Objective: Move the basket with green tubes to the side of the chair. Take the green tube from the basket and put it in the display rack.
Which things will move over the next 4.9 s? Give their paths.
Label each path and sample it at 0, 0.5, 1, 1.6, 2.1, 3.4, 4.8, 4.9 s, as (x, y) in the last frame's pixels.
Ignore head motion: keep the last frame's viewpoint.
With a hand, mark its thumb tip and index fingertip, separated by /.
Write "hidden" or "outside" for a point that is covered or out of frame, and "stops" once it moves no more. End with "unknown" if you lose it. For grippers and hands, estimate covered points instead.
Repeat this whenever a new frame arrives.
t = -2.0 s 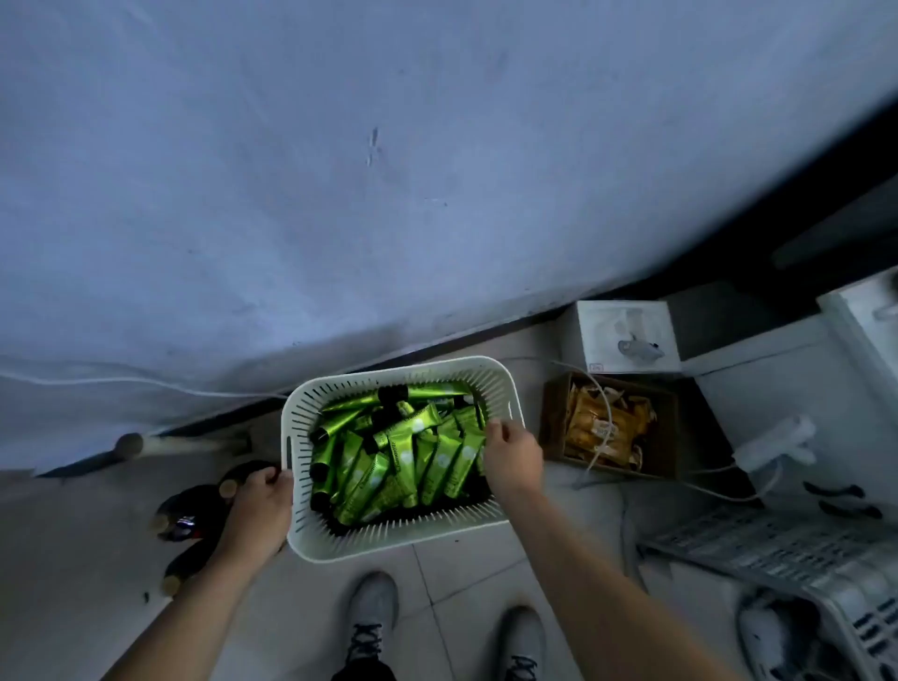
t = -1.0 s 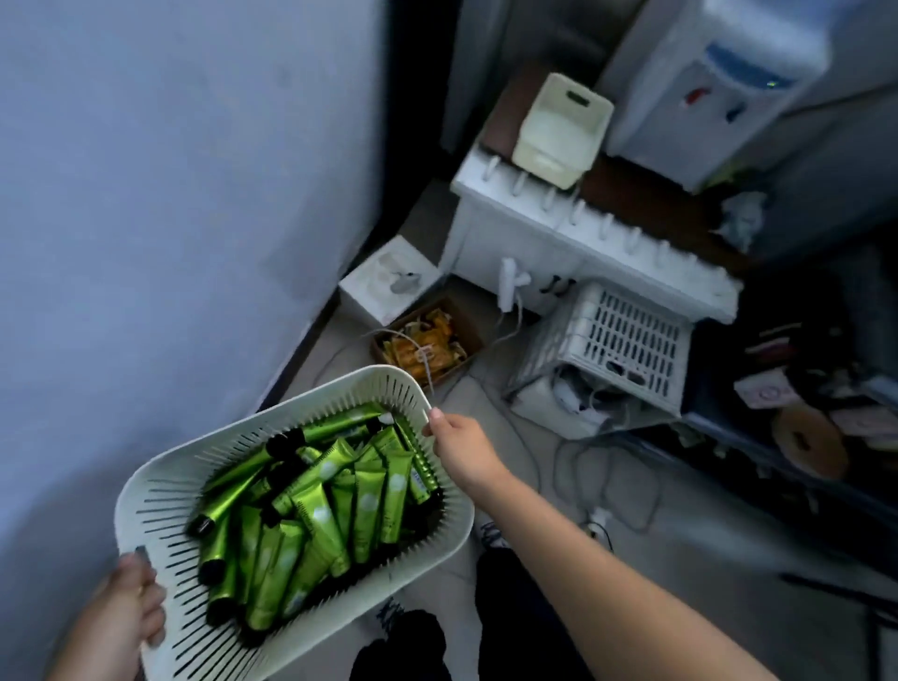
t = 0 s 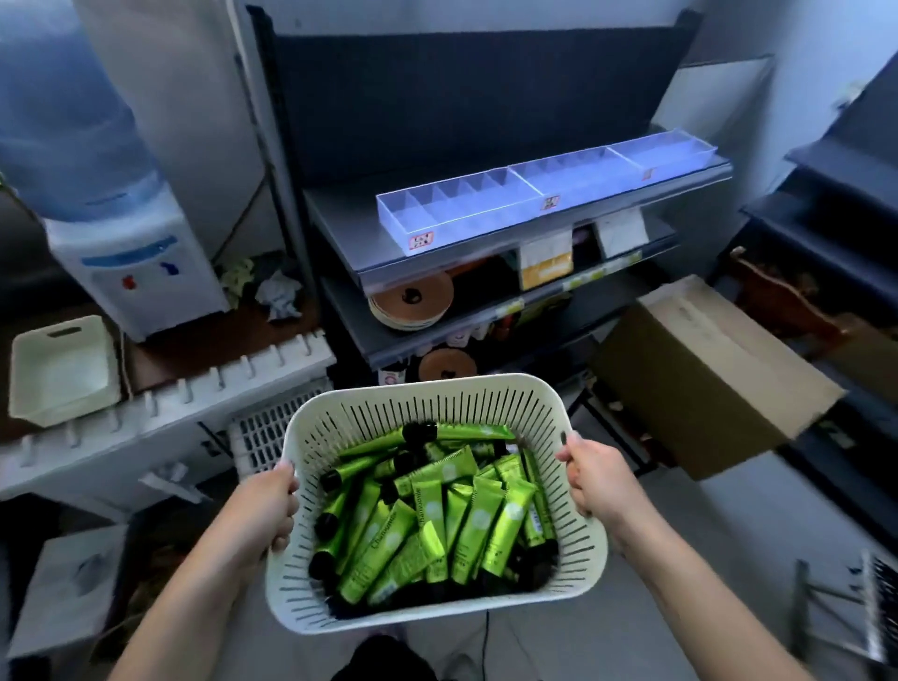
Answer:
white slotted basket: (436, 501) (539, 364) (667, 303) (864, 236) (826, 210) (740, 165) stops
green tube: hidden hidden hidden hidden hidden (714, 307) (540, 157) (537, 151)
green tube: hidden hidden hidden hidden hidden (737, 305) (546, 108) (547, 114)
left hand: (287, 460)/(296, 487) (423, 326)/(425, 358) (537, 287)/(534, 307) (696, 241)/(695, 258) (705, 250)/(694, 265) (718, 291)/(715, 294) (545, 136)/(549, 133) (543, 132)/(547, 127)
right hand: (573, 434)/(557, 463) (688, 407)/(659, 425) (774, 389)/(746, 404) outside/(887, 350) (858, 337)/(837, 340) (727, 307)/(729, 311) (546, 106)/(544, 106) (543, 113)/(541, 112)

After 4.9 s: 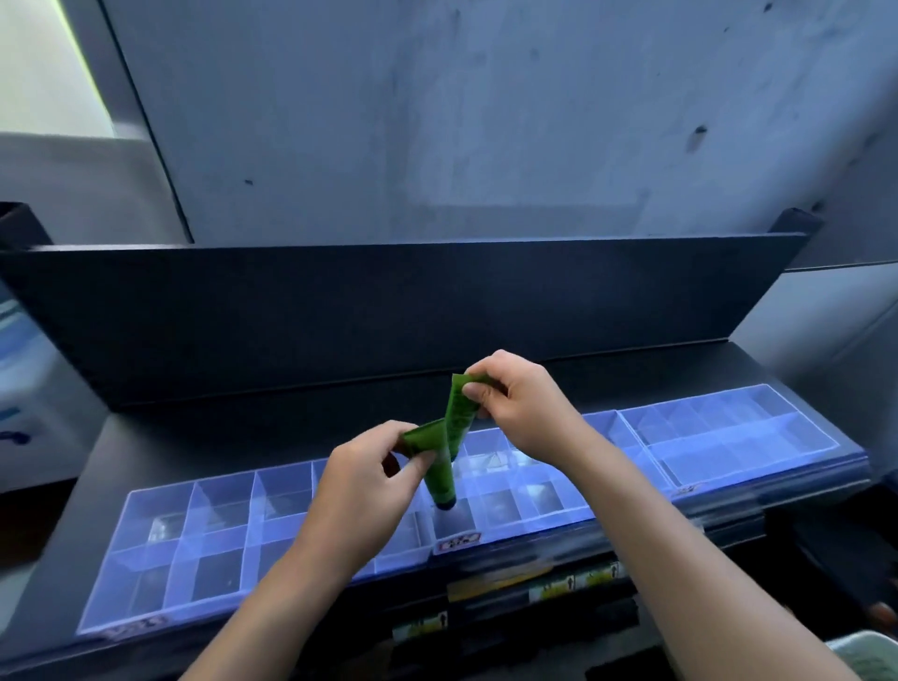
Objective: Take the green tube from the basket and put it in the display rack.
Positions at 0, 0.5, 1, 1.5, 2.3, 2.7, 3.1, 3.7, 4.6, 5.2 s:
green tube: (436, 463) (450, 486) (446, 478) (442, 471) stops
green tube: (462, 409) (456, 425) (481, 438) stops
green tube: hidden hidden hidden hidden outside outside (629, 526) (505, 461) (514, 478) hidden
green tube: hidden hidden hidden hidden outside outside (828, 510) (512, 407) (513, 423) (518, 426)
left hand: (433, 454)/(436, 451) (457, 477)/(454, 474) (515, 449)/(519, 431) (790, 666)/(789, 657) outside outside (652, 526)/(669, 514) (521, 437)/(517, 425) (519, 462)/(520, 448) (648, 456)/(646, 434)
right hand: (471, 390)/(465, 392) (456, 405)/(447, 404) (544, 412)/(534, 397) outside outside outside (834, 498)/(829, 499) (511, 401)/(513, 402) (515, 408)/(506, 404) (691, 465)/(683, 447)

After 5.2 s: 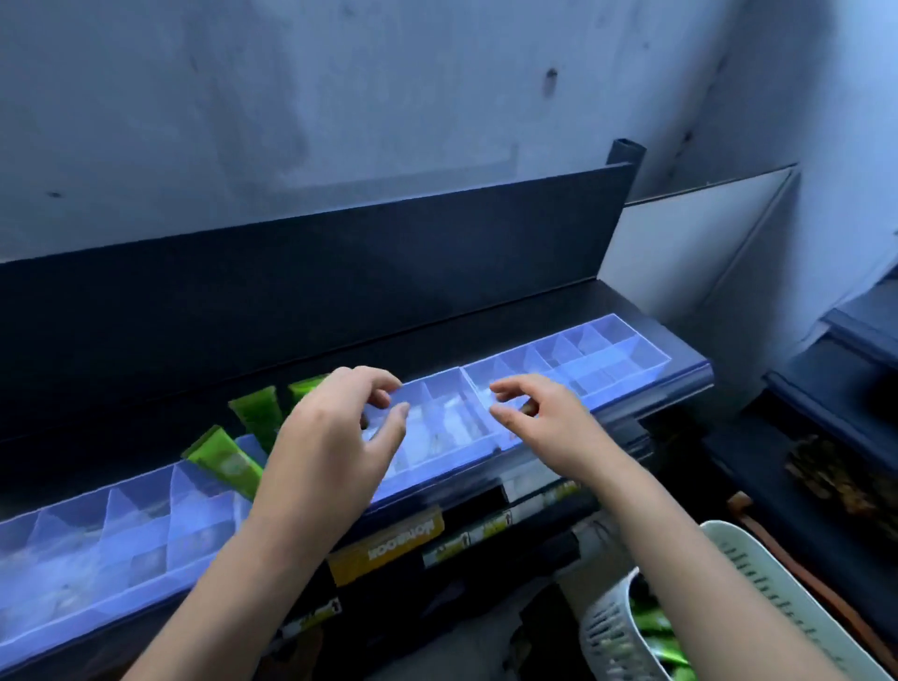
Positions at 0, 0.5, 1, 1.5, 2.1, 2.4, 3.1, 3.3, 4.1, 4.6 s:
green tube: hidden hidden hidden (720, 631) (588, 437) (421, 352) (353, 360) (360, 374) (358, 391) (353, 383)
green tube: hidden hidden hidden outside (710, 492) (554, 422) (375, 420) (374, 434) (374, 435) (384, 439)
left hand: (399, 410)/(394, 388) (754, 619)/(756, 616) (724, 667)/(735, 646) (688, 645)/(702, 623) (612, 492)/(618, 475) (443, 367)/(446, 361) (347, 354)/(343, 349) (350, 368)/(345, 371) (349, 371)/(354, 369) (479, 358)/(477, 350)
right hand: (495, 407)/(490, 391) outside outside outside (717, 532)/(699, 475) (564, 405)/(570, 406) (388, 391)/(388, 394) (379, 406)/(380, 406) (379, 420)/(372, 397) (515, 403)/(514, 370)

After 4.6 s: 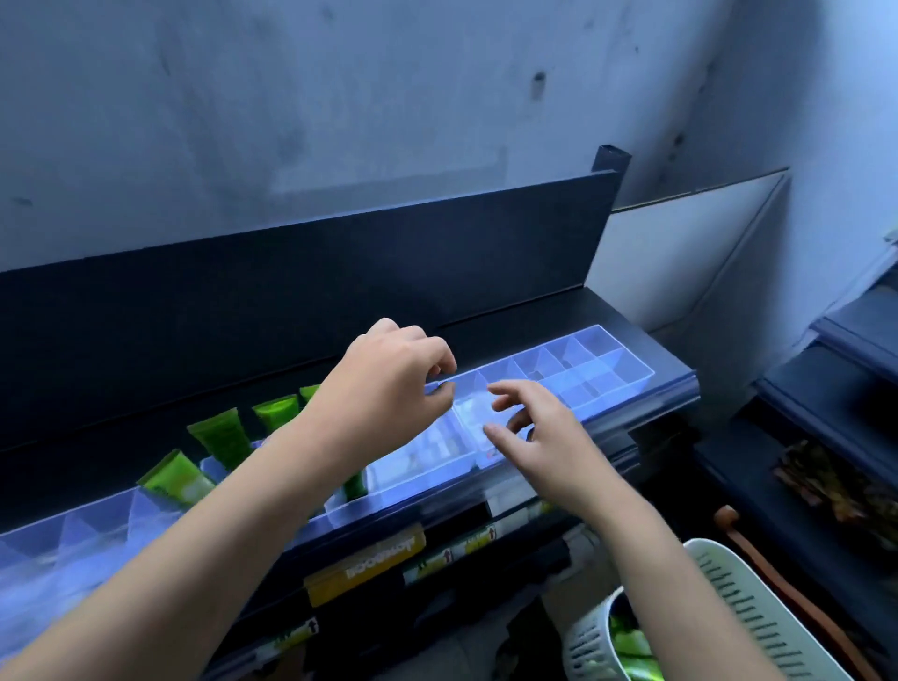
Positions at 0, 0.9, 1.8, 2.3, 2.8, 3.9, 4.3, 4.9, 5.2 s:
green tube: hidden (666, 643) (683, 622) (668, 498) (394, 333) (364, 372) (368, 372) (380, 371) (380, 371)
green tube: hidden (727, 673) (748, 658) (758, 507) (478, 364) (379, 404) (376, 408) (386, 402) (386, 402)
left hand: (446, 380)/(444, 371) (671, 673)/(656, 643) (685, 624)/(679, 609) (675, 489)/(666, 488) (382, 305)/(393, 318) (358, 366)/(363, 366) (360, 347)/(362, 350) (606, 471)/(601, 479) (711, 628)/(699, 630)
right hand: (487, 425)/(487, 390) outside/(734, 666) outside (760, 488)/(744, 511) (482, 335)/(493, 343) (391, 384)/(388, 381) (393, 387)/(388, 374) (673, 496)/(668, 484) (751, 663)/(745, 651)

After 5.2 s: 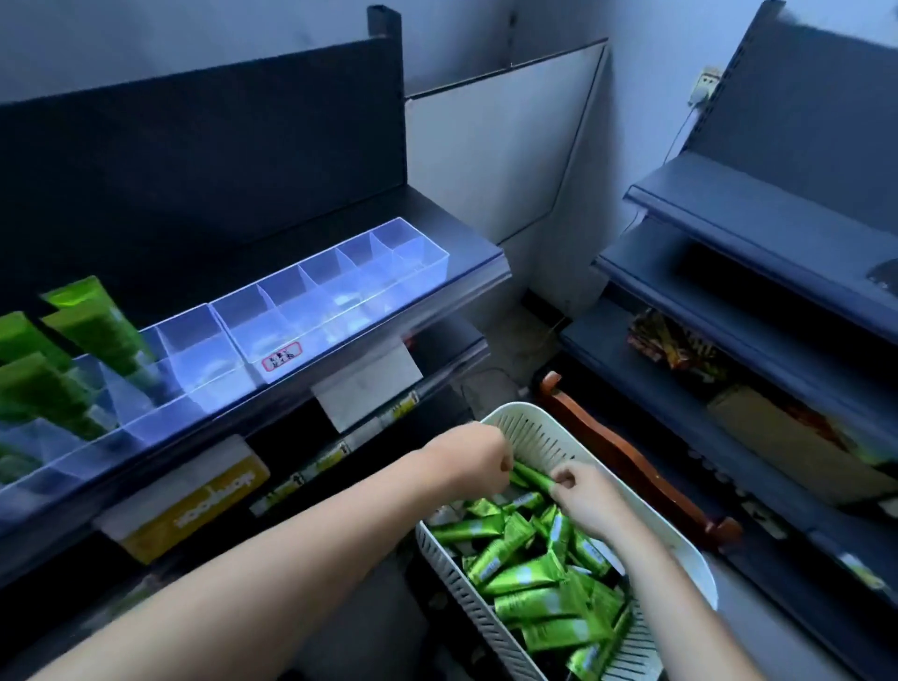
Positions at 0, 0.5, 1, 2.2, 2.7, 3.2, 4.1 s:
green tube: hidden (501, 519) (498, 514) (92, 358) (104, 374) (85, 366) hidden
green tube: hidden (497, 549) (495, 547) (83, 357) (120, 373) stops
left hand: (495, 472)/(487, 478) (485, 530)/(489, 503) (478, 503)/(479, 494) (39, 324)/(34, 327) (64, 320)/(43, 329) (32, 288)/(38, 299) (502, 512)/(505, 501)
right hand: (551, 493)/(550, 485) (520, 523)/(529, 513) (518, 519)/(524, 524) (74, 315)/(73, 317) (108, 349)/(107, 350) (99, 335)/(96, 321) (547, 557)/(549, 550)

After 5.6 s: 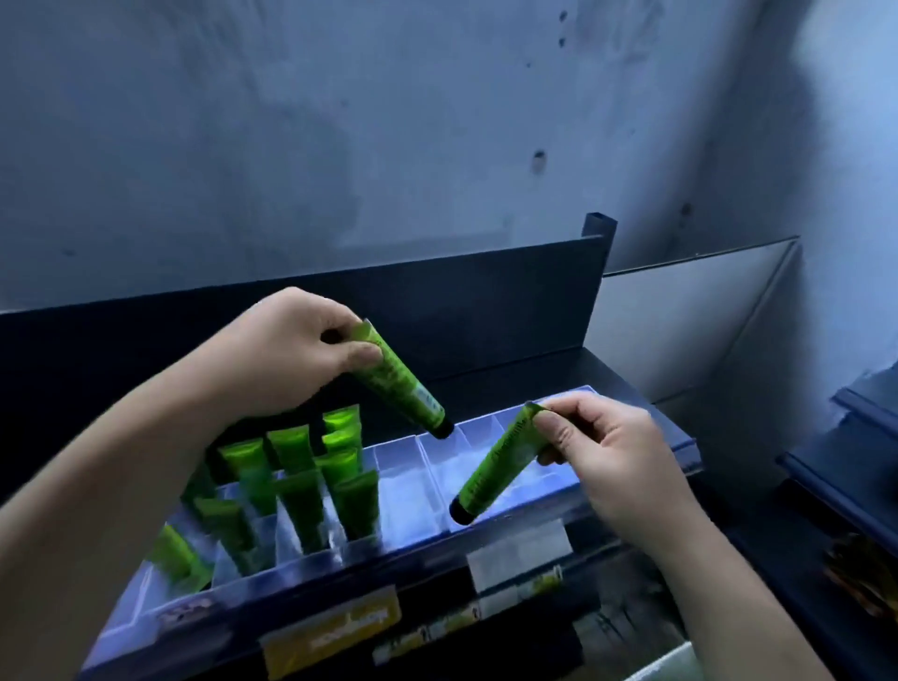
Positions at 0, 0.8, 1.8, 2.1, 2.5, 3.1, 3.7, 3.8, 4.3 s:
green tube: (398, 381) (389, 425) (391, 409) stops
green tube: (501, 465) (411, 456) (379, 437) stops
green tube: hidden hidden hidden hidden hidden hidden outside outside (755, 634)
green tube with round sticker: hidden hidden hidden hidden outside outside outside outside (850, 672)
left hand: (378, 349)/(368, 361) (388, 410)/(370, 411) (511, 429)/(519, 430) (667, 636)/(657, 633) outside outside outside outside outside/(766, 649)
right hand: (540, 420)/(530, 425) (404, 423)/(395, 425) (556, 484)/(548, 476) outside outside outside outside outside (894, 641)/(882, 645)

